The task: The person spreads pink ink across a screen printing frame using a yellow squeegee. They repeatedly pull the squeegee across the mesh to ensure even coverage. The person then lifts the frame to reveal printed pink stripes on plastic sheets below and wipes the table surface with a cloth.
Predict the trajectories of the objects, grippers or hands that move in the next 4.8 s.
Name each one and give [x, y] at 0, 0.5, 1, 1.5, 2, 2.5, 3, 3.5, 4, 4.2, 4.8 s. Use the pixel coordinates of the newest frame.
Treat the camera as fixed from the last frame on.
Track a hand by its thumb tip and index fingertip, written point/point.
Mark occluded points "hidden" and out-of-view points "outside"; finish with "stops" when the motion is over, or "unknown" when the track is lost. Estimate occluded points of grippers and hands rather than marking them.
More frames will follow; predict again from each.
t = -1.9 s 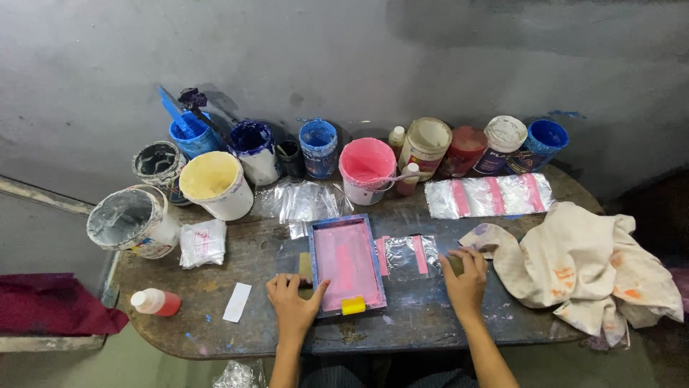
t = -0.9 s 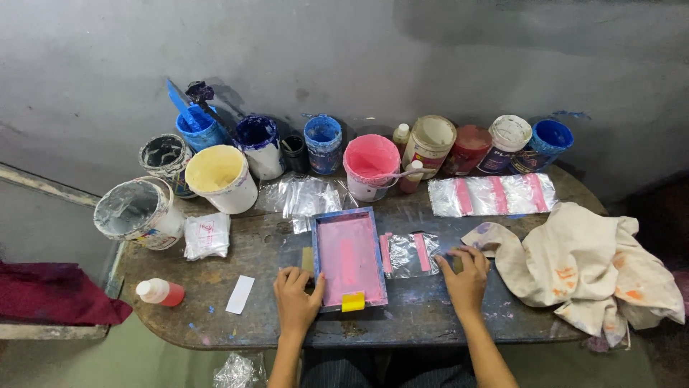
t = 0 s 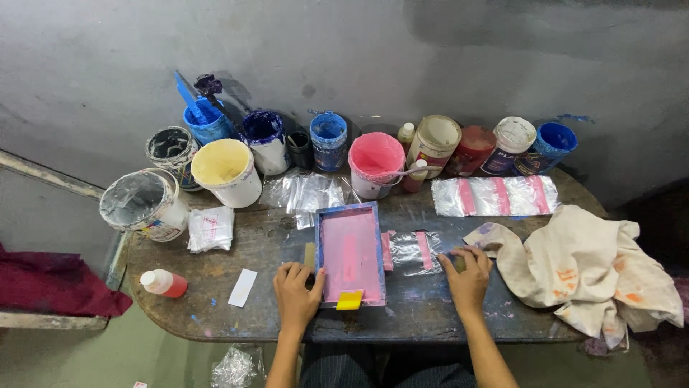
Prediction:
blue screen printing frame with pink mesh: [350, 254] [350, 254] [349, 254] [348, 254] [335, 255] [292, 270] [275, 277] [251, 282] [243, 280] stops
left hand: [322, 272]/[315, 278] [321, 272]/[315, 276] [321, 273]/[314, 277] [320, 272]/[314, 276] [308, 275]/[303, 280] [266, 294]/[259, 300] [248, 301]/[241, 306] [221, 301]/[212, 306] [212, 301]/[202, 309] [203, 307]/[191, 304] [324, 256]/[321, 248]
right hand: [441, 257]/[451, 253] [441, 257]/[451, 253] [441, 258]/[451, 254] [441, 257]/[451, 253] [444, 258]/[454, 252] [458, 252]/[463, 250] [317, 314]/[315, 296] [288, 328]/[291, 303] [282, 324]/[284, 300] [291, 327]/[287, 308] [451, 248]/[450, 239]

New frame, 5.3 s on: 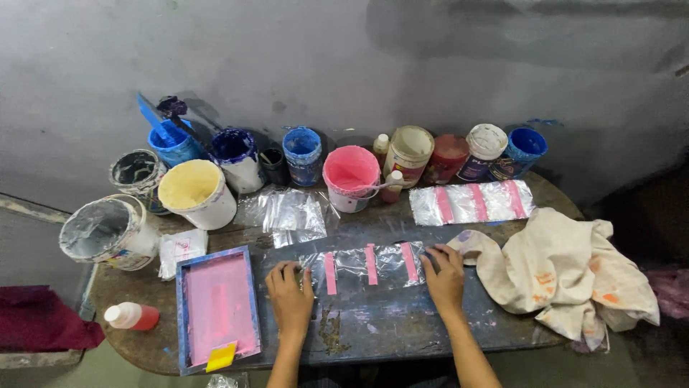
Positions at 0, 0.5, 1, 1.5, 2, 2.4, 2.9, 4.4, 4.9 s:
clear plastic sheet with three pink stripes: [366, 266] [368, 265] [370, 262] [372, 266] [370, 272] [371, 272] [435, 240] [470, 201] [470, 201]
stained cream cloth: [563, 271] [563, 271] [563, 271] [563, 271] [563, 271] [563, 271] [563, 271] [563, 271] [537, 263]
left hand: [307, 271]/[297, 265] [302, 272]/[302, 270] [304, 273]/[297, 264] [307, 274]/[297, 262] [310, 276]/[308, 269] [310, 276]/[301, 265] [377, 234]/[366, 224] [423, 238]/[414, 235] [328, 283]/[321, 275]
right hand: [423, 257]/[427, 248] [431, 258]/[430, 254] [435, 260]/[434, 256] [434, 259]/[439, 253] [432, 258]/[437, 250] [428, 261]/[438, 250] [502, 227]/[518, 215] [505, 224]/[504, 215] [425, 262]/[417, 252]

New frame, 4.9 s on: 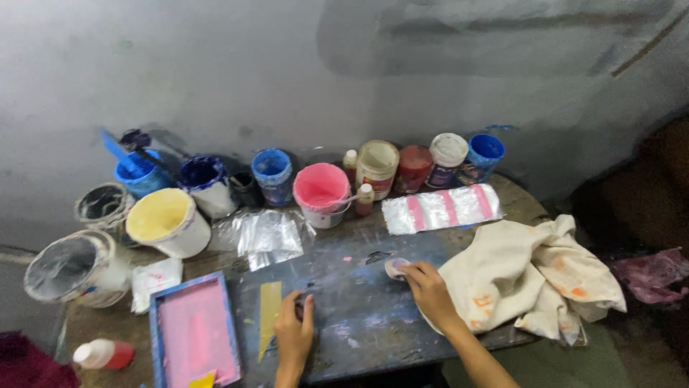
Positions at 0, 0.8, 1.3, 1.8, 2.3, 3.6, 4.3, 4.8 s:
stained cream cloth: [517, 275] [504, 277] [500, 276] [502, 278] [499, 279] [500, 275] [519, 277] [521, 277]
left hand: [309, 301]/[302, 292] [319, 305]/[314, 296] [315, 300]/[312, 291] [317, 300]/[313, 292] [313, 299]/[310, 291] [286, 300]/[287, 289] stops
right hand: [406, 277]/[398, 267] [361, 279]/[348, 265] [336, 296]/[329, 274] [334, 299]/[347, 271] [321, 301]/[336, 272] [336, 280]/[338, 257] [384, 288]/[394, 263] [395, 278]/[397, 256]

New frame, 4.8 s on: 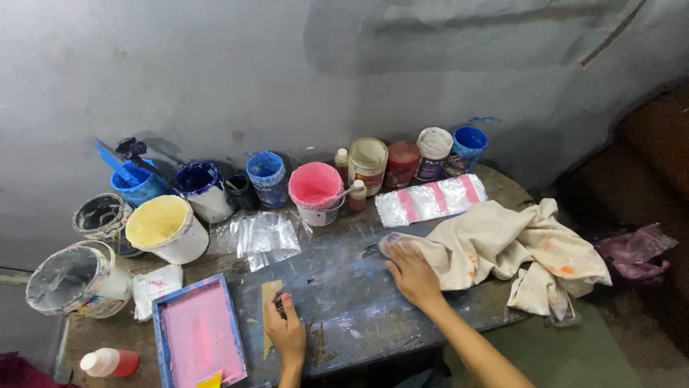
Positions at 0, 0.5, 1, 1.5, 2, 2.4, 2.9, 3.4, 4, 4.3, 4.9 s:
stained cream cloth: [503, 247] [509, 259] [501, 261] [475, 256] [511, 253] [506, 254] [489, 266] [493, 273] [460, 280] [435, 316] [411, 308]
left hand: [284, 297]/[281, 289] [282, 295]/[280, 287] [275, 299]/[275, 290] [272, 301]/[274, 293] [273, 300]/[272, 292] [274, 299]/[273, 291] [342, 293]/[339, 283] [379, 285]/[382, 279] [380, 301]/[362, 270] [354, 293]/[360, 287] [390, 302]/[383, 286]
right hand: [387, 263]/[386, 243] [378, 326]/[385, 289] [361, 316]/[363, 285] [304, 288]/[305, 265] [409, 250]/[415, 236] [401, 252]/[401, 235] [393, 282]/[382, 269] [463, 274]/[467, 253] [423, 265]/[420, 262] [364, 293]/[363, 273] [404, 291]/[405, 283]

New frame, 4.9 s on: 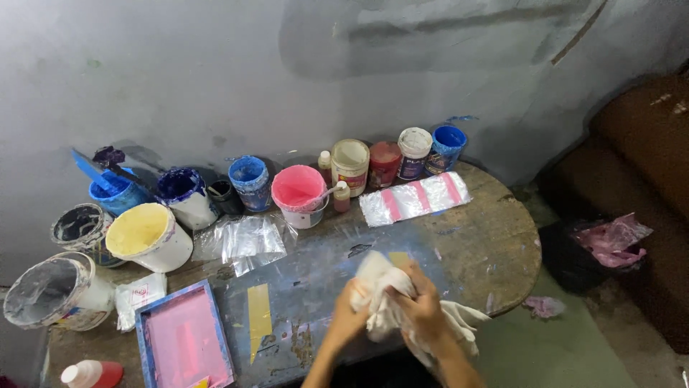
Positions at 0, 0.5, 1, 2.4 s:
stained cream cloth: [396, 305] [396, 317] [395, 306] [391, 276]
left hand: [376, 300]/[368, 285] [353, 312]/[367, 309] [397, 339]/[401, 322] [334, 285]/[317, 269]
right hand: [387, 288]/[388, 280] [314, 272]/[325, 256] [369, 265]/[357, 249] [396, 273]/[385, 262]

